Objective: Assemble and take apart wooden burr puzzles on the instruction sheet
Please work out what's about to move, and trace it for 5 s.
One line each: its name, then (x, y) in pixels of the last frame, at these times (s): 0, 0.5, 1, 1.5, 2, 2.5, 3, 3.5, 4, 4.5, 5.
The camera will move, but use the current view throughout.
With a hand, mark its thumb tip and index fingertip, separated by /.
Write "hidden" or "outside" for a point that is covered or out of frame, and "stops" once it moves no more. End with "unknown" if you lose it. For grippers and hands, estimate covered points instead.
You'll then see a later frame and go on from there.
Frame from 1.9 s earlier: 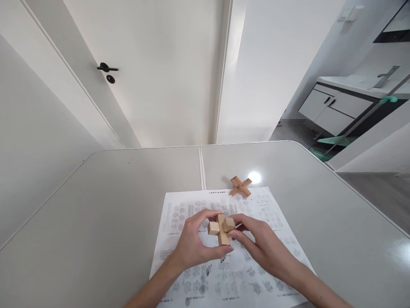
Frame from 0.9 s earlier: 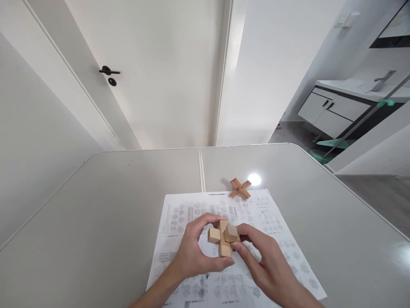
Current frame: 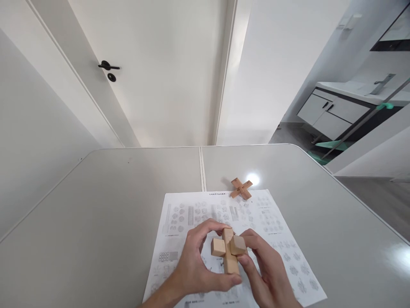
light wooden notched puzzle block: (230, 254) (228, 251) (230, 244) (236, 254) (236, 242) (243, 254) (237, 258) (236, 270) (236, 274) (239, 267) (237, 265)
light wooden notched puzzle block: (238, 245) (236, 242) (236, 233) (240, 241) (239, 232) (247, 246) (233, 245) (234, 248) (234, 250) stops
light wooden notched block with black mark: (219, 247) (217, 243) (220, 238) (224, 248) (225, 241) (231, 251) (245, 248) (244, 259) (246, 267) (248, 256) (246, 256)
left hand: (242, 283)/(231, 234) (240, 283)/(228, 228) (243, 267)/(230, 224) (251, 279)/(235, 234) (243, 258)/(232, 227) (251, 268)/(243, 235) (241, 254)/(242, 242) (243, 270)/(250, 262) (237, 273)/(249, 277) (234, 282)/(250, 245) (234, 283)/(245, 235)
right hand: (242, 252)/(237, 260) (236, 254)/(227, 249) (234, 256)/(224, 251) (243, 262)/(227, 267) (245, 254)/(236, 267) (249, 261)/(235, 262) (247, 259)/(252, 276) (245, 267)/(240, 265) (249, 275)/(251, 287) (250, 264)/(242, 258) (245, 265)/(238, 254)

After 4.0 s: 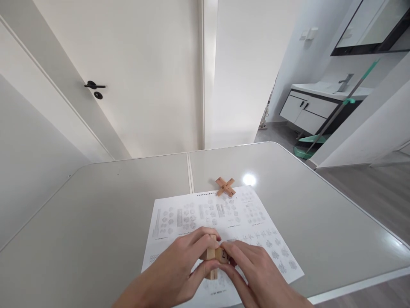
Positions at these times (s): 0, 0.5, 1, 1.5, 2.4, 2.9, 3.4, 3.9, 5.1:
light wooden notched puzzle block: (211, 261) (215, 255) (213, 254) (213, 252) (164, 209) stops
light wooden notched puzzle block: (213, 242) (213, 244) (212, 244) (213, 242) (211, 209) (192, 208) (192, 208) (195, 218) (157, 220)
light wooden notched block with black mark: (221, 255) (223, 245) (222, 245) (221, 242) (211, 217) (195, 212) (197, 210) (199, 208) (192, 215)
left hand: (212, 260)/(222, 262) (212, 271)/(223, 234) (212, 271)/(218, 226) (212, 270)/(215, 228) (168, 215)/(162, 201) (189, 214)/(179, 228) (191, 214)/(183, 228) (196, 215)/(188, 234) (162, 227)/(147, 258)
right hand: (225, 262)/(226, 272) (226, 253)/(219, 248) (222, 254)/(216, 246) (224, 249)/(217, 244) (214, 221)/(209, 221) (193, 215)/(193, 217) (199, 212)/(197, 215) (203, 213)/(203, 218) (195, 218)/(197, 220)

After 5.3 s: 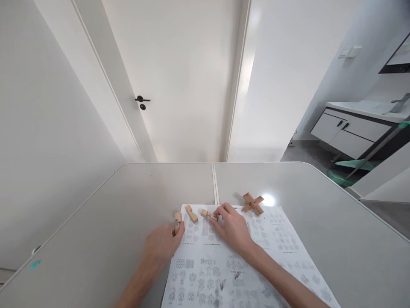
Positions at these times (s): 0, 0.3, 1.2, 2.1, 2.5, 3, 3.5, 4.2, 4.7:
light wooden notched block with black mark: (209, 215) (203, 212) (196, 207) stops
brown flat side-notched puzzle slat: (253, 204) (253, 204) (253, 204) (246, 206) (234, 225) (234, 225) (234, 224) (238, 225) (238, 223)
brown flat puzzle slat with center slot: (253, 204) (253, 204) (253, 204) (246, 205) (236, 221) stops
brown flat notched slat with black mark: (253, 204) (253, 204) (253, 204) (247, 206) (234, 223) (234, 225) (234, 223) (238, 224) (237, 223)
left hand: (183, 224)/(169, 242) (183, 220)/(174, 241) (190, 246)/(182, 259) (228, 226)/(224, 236) (231, 228)/(228, 226) (231, 227)/(230, 233) (229, 225)/(229, 232) (229, 228)/(230, 234) (229, 227)/(232, 230)
right hand: (214, 218)/(216, 219) (206, 216)/(208, 216) (262, 225)/(258, 223) (255, 206)/(254, 214) (244, 227)/(247, 238) (242, 225)/(248, 240) (242, 222)/(248, 238) (245, 223)/(250, 240) (246, 222)/(253, 238)

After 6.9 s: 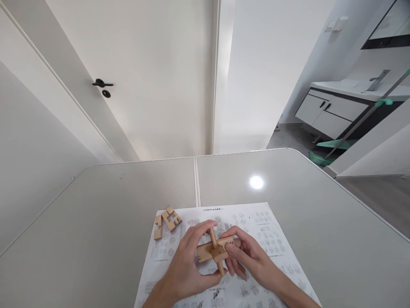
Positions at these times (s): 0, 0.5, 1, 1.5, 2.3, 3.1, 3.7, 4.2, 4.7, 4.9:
brown flat side-notched puzzle slat: (217, 251) (216, 251) (214, 250) (216, 242) (214, 246) (189, 225) (190, 223) (186, 237) (180, 239) (178, 240)
brown flat puzzle slat with center slot: (217, 252) (217, 256) (213, 244) (216, 239) (213, 236) (206, 248) (214, 232) (215, 232) (209, 243) (209, 251)
brown flat notched slat with black mark: (215, 249) (215, 250) (212, 247) (215, 240) (213, 240) (212, 247) (218, 232) (219, 231) (214, 241) (213, 248)
left hand: (214, 267)/(215, 226) (225, 268)/(218, 225) (224, 281)/(211, 220) (223, 268)/(212, 221) (219, 266)/(214, 227) (193, 235)/(187, 210) (194, 231)/(188, 212) (187, 253)/(188, 226) (215, 280)/(205, 217) (214, 272)/(212, 229)
right hand: (228, 244)/(221, 245) (228, 247)/(220, 245) (224, 247)/(217, 241) (227, 239)/(220, 240) (225, 240)/(220, 246) (223, 246)/(221, 257) (231, 231)/(227, 242) (231, 231)/(228, 242) (226, 239)/(222, 249) (225, 242)/(223, 256)

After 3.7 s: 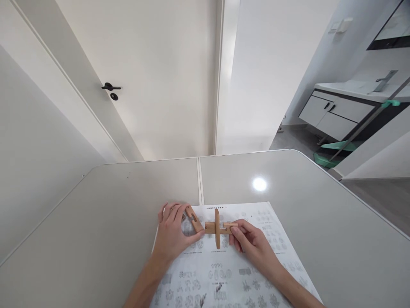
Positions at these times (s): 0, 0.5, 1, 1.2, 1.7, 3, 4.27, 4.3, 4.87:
brown flat side-notched puzzle slat: (194, 220) (191, 233) (182, 233) stops
brown flat puzzle slat with center slot: (217, 228) (218, 228) (213, 238) (212, 245) (194, 232) (198, 239) (187, 231) stops
brown flat notched slat with black mark: (222, 228) (223, 228) (217, 237) (216, 243) (229, 219) (207, 234) (197, 230) stops
left hand: (198, 227)/(192, 208) (192, 246)/(192, 221) (218, 272)/(210, 212) (217, 264)/(216, 224) (199, 246)/(197, 212) (214, 255)/(209, 219) (139, 213)/(137, 211) (138, 213)/(137, 211) (145, 221)/(146, 218)
right hand: (234, 226)/(230, 237) (234, 226)/(231, 237) (229, 233)/(225, 243) (228, 236)/(226, 249) (240, 216)/(243, 233) (223, 248)/(212, 237) (223, 246)/(209, 237) (222, 245)/(208, 237) (234, 266)/(220, 258)

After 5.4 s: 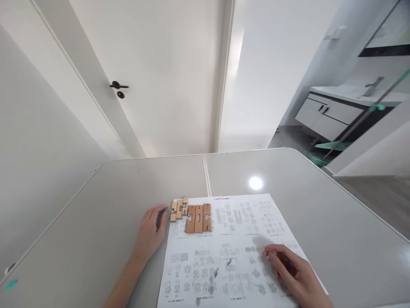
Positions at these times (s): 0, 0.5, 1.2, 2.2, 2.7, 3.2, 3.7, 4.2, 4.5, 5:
light wooden notched puzzle block: (179, 210) (179, 210) (179, 210) (179, 210) (179, 210) (180, 204) hidden hidden hidden (242, 246)
light wooden notched block with black mark: (185, 206) (185, 206) (185, 206) (185, 206) (185, 206) (185, 203) (172, 198) (245, 250) (249, 249) (250, 247)
left hand: (166, 214)/(168, 210) (168, 211)/(169, 206) (165, 212)/(167, 206) (165, 215)/(168, 208) (182, 217)/(177, 200) (192, 207)/(187, 194) (180, 197)/(174, 198) (257, 258)/(251, 244) (260, 253)/(256, 241) (244, 275)/(238, 230)

